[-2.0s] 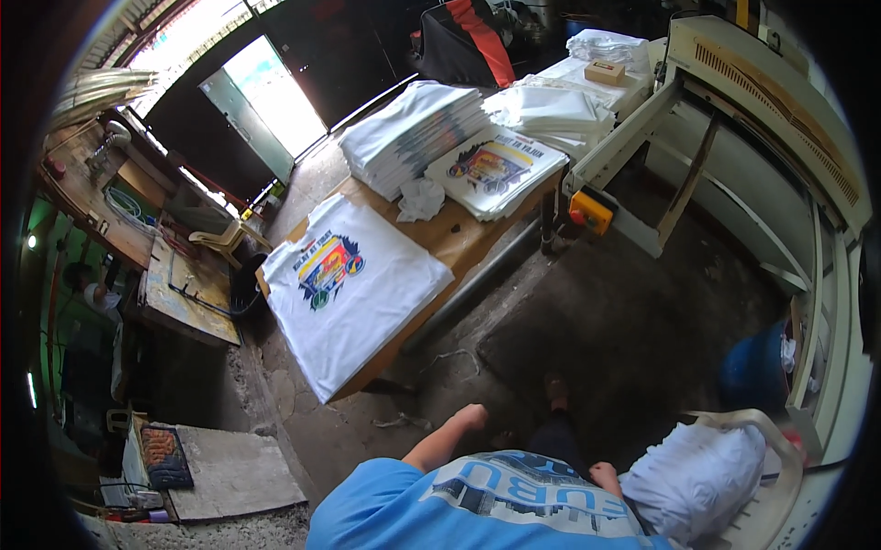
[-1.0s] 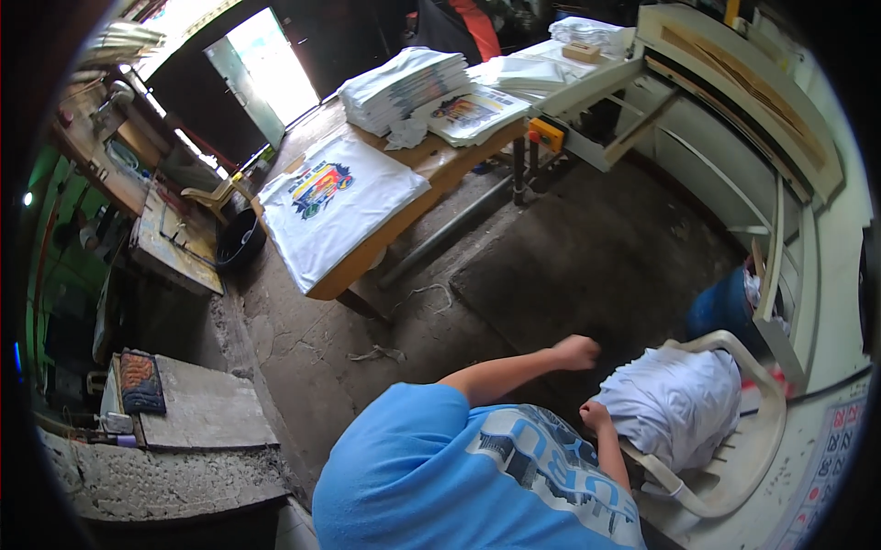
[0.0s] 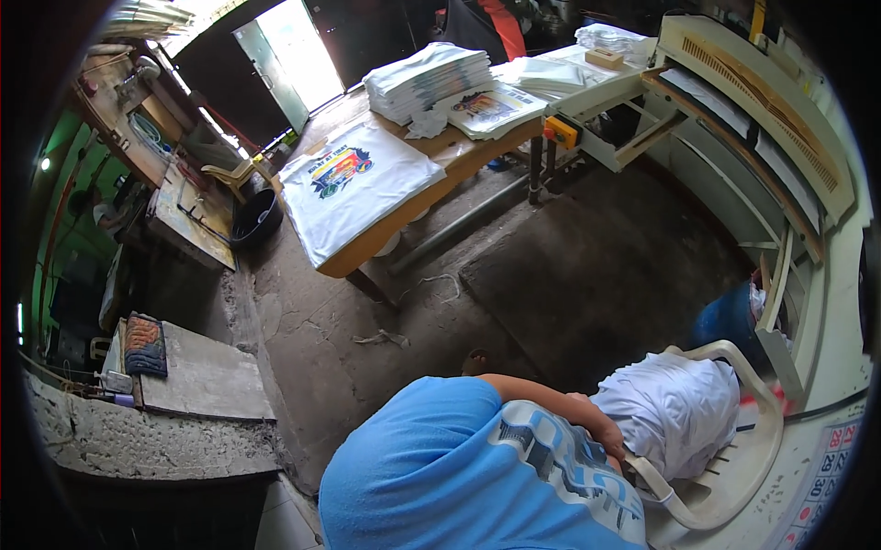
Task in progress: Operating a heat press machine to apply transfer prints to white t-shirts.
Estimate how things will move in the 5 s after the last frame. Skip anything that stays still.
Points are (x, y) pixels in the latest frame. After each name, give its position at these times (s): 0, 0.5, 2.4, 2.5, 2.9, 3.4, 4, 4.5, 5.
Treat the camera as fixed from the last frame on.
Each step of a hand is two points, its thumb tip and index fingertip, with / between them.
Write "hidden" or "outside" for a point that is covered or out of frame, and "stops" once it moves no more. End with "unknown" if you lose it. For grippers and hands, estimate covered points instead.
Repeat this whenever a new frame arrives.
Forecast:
white shirt with colorful print: (705, 99) (705, 99) (705, 99) (705, 99) (680, 96) (644, 115) (647, 127) stops
white shirt with colorful print: (787, 176) (787, 176) (787, 176) (787, 176) (787, 176) (787, 176) (765, 193) (724, 210) (724, 210)
white transfer paper sheet: hidden (688, 88) (688, 88) (688, 88) (688, 88) (688, 88) (688, 88) (631, 108) (640, 112)
left hand: (623, 459)/(607, 454) (607, 433)/(594, 431) (583, 100)/(580, 101) (592, 103)/(587, 103) (591, 99)/(588, 100) (528, 113)/(525, 116) (480, 128)/(482, 131) (580, 98)/(581, 103) (595, 112)/(592, 112)
right hand: (539, 420)/(537, 414) (540, 380)/(537, 374) (593, 371)/(587, 374) (593, 407)/(591, 412) (671, 380)/(666, 387) (741, 218)/(743, 223) (736, 204)/(738, 208) (642, 192)/(644, 191) (688, 182)/(692, 186)

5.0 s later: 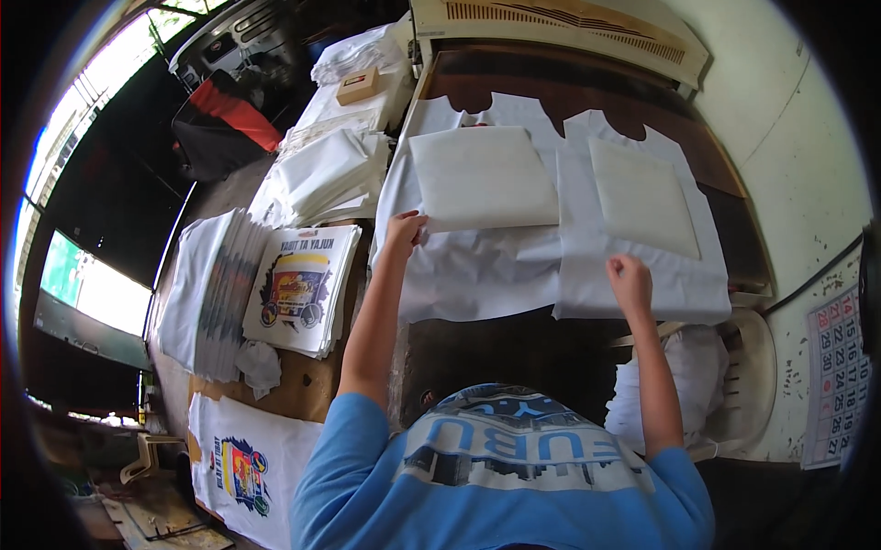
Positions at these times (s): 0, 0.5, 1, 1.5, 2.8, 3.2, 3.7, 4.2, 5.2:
white transfer paper sheet: (485, 177) (455, 243) (448, 258) (449, 255) (278, 114) (314, 153) (317, 167) stops
white transfer paper sheet: (643, 197) (645, 198) (474, 233) (445, 260) (270, 116) (312, 153) (317, 167) stops
left hand: (426, 217)/(418, 212) (413, 326)/(412, 317) (434, 324)/(441, 333) (432, 322)/(436, 330) (316, 370)/(298, 395) (318, 378)/(300, 403) (326, 379)/(309, 399) (314, 384)/(299, 389) (557, 311)/(556, 315)
right hand: (611, 262)/(616, 263) (611, 212)/(611, 208) (463, 317)/(462, 317) (464, 340)/(476, 344) (267, 102)/(269, 99) (329, 173)/(332, 173) (325, 203)/(322, 209) (379, 397)/(381, 401) (701, 330)/(700, 327)

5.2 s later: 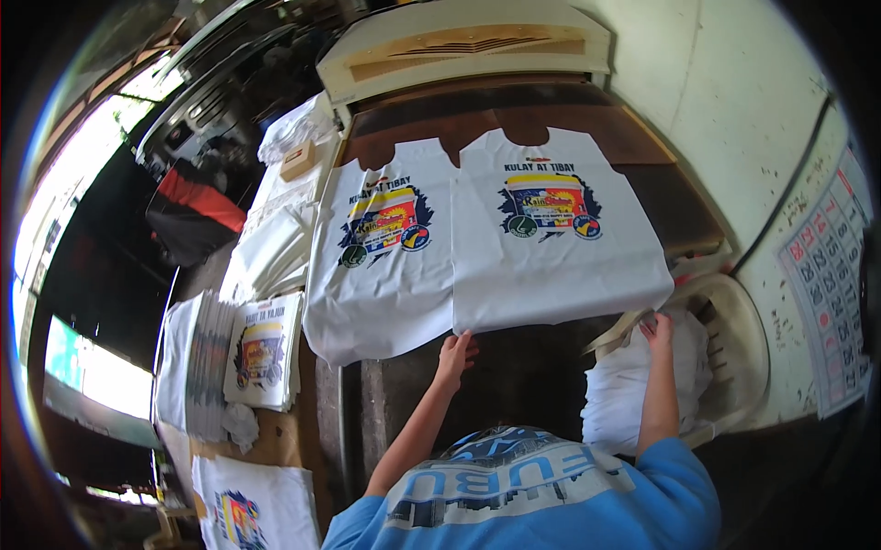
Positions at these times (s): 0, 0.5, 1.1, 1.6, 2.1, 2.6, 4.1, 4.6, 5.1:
white shirt with colorful print: (383, 252) (383, 252) (383, 252) (383, 252) (374, 273) (395, 272) (390, 452) (312, 547) outside
white shirt with colorful print: (553, 231) (546, 253) (433, 104) (384, 244) (394, 257) (399, 264) (391, 455) (310, 536) outside
left hand: (470, 333)/(475, 336) (450, 343)/(456, 349) (220, 127)/(224, 121) (292, 338)/(297, 339) (326, 360)/(332, 359) (312, 364)/(318, 365) outside outside unknown
right hand: (655, 310)/(655, 307) (701, 295)/(695, 293) (672, 64)/(662, 61) (536, 250)/(536, 258) (525, 287)/(527, 289) (537, 285)/(541, 284) (453, 368)/(458, 369) (220, 380)/(222, 384) (205, 433)/(202, 432)

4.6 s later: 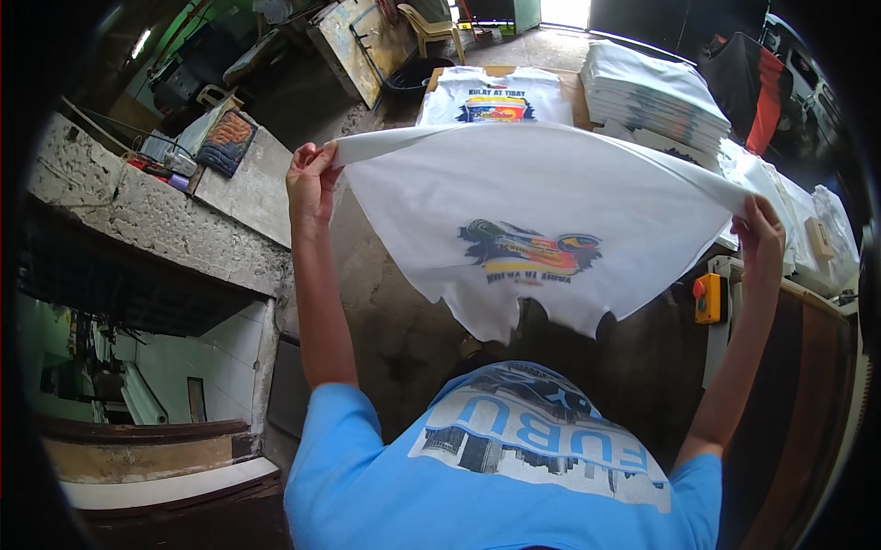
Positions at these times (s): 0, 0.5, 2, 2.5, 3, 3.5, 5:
white shirt with colorful print: (530, 220) (363, 165) (477, 101) (483, 126) (481, 134) hidden hidden
white shirt with colorful print: (530, 213) (476, 188) (494, 130) (496, 149) (491, 141) (499, 142) (499, 142)
left hand: (327, 147)/(312, 149) (267, 161)/(255, 167) (396, 166)/(389, 167) (401, 203)/(396, 202) (400, 202)/(398, 201) (387, 276)/(389, 276) outside
right hand: (752, 199)/(743, 194) (712, 161)/(705, 151) (598, 173)/(597, 175) (593, 215)/(591, 219) (563, 291)/(565, 290) (443, 434)/(443, 431) outside

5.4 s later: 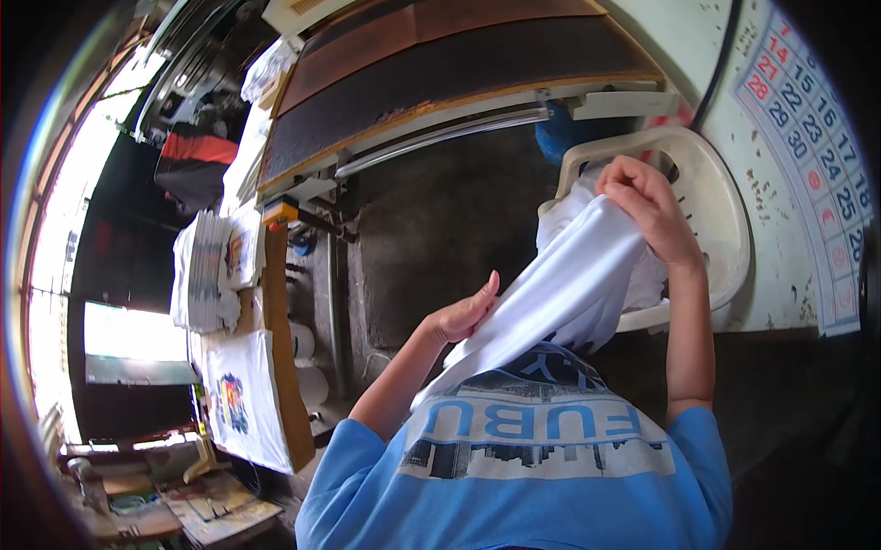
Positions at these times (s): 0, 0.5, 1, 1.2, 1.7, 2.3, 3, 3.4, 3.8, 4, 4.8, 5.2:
plain white shirt: (557, 289) (523, 223) (524, 280) (499, 318) (468, 256) (330, 262) (232, 167) (240, 154) (364, 156) (352, 135) (300, 122) (255, 74)
plain white shirt: (578, 300) (558, 227) (559, 258) (544, 302) (528, 246) (602, 201) (549, 55) stops
left hand: (496, 279)/(524, 313) (384, 214)/(455, 221) (471, 289)/(485, 290) (479, 274)/(477, 284) (397, 231)/(411, 229) (206, 320)/(209, 305) (180, 186)/(177, 177) (167, 137)/(165, 131) (275, 161)/(274, 162) (293, 181)/(285, 185) (223, 146)/(224, 143) (167, 102)/(169, 93)
right hand: (614, 187)/(616, 197) (599, 131)/(605, 147) (542, 172)/(551, 175) (501, 285)/(513, 287) (507, 196)/(505, 202) (744, 117)/(727, 97) (322, 140)/(307, 119) (309, 128)/(310, 124) (422, 104)/(425, 107) (424, 126)/(428, 127) (399, 33)/(403, 31) outside

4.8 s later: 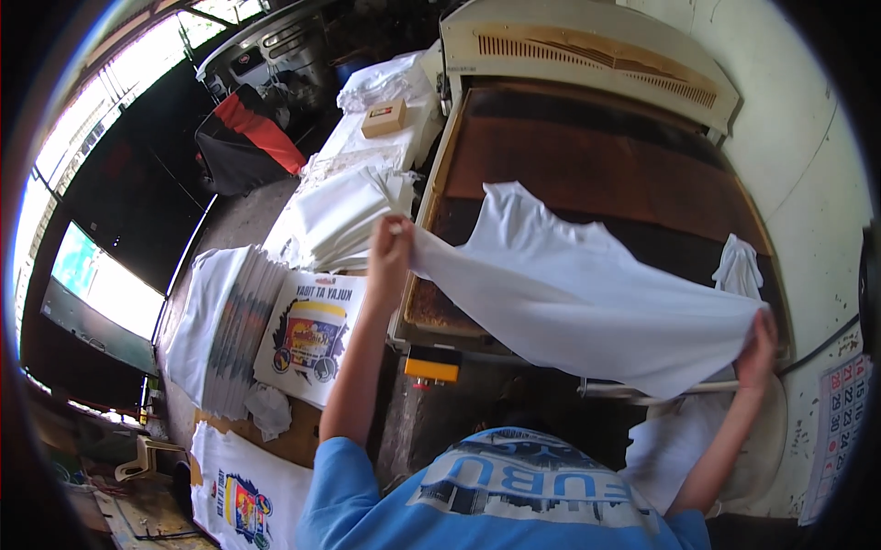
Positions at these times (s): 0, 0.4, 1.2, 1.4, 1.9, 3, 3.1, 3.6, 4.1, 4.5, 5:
plain white shirt: (578, 296) (568, 165) (547, 88) (555, 138) (549, 174) (554, 198) stops
plain white shirt: (739, 272) (739, 272) (739, 272) (739, 272) (739, 272) (739, 272) (739, 272) (739, 272) (736, 313) (736, 307) (773, 299)
left hand: (405, 228)/(407, 222) (355, 56)/(365, 41) (426, 69)/(419, 56) (457, 131)/(450, 118) (455, 219)/(454, 208) (484, 265)/(485, 260) (521, 275)/(523, 271) (660, 353)/(662, 355) (724, 341)/(712, 348) (722, 336)/(709, 334) (763, 202)/(768, 207)
right hand: (760, 314)/(756, 305) (811, 170)/(798, 151) (680, 90)/(676, 94) (663, 148)/(661, 152) (648, 238)/(653, 241) (689, 345)/(691, 346) (697, 376)/(699, 377) (747, 383)/(746, 383) (727, 357)/(730, 361) (761, 355)/(758, 356) (855, 342)/(850, 326)

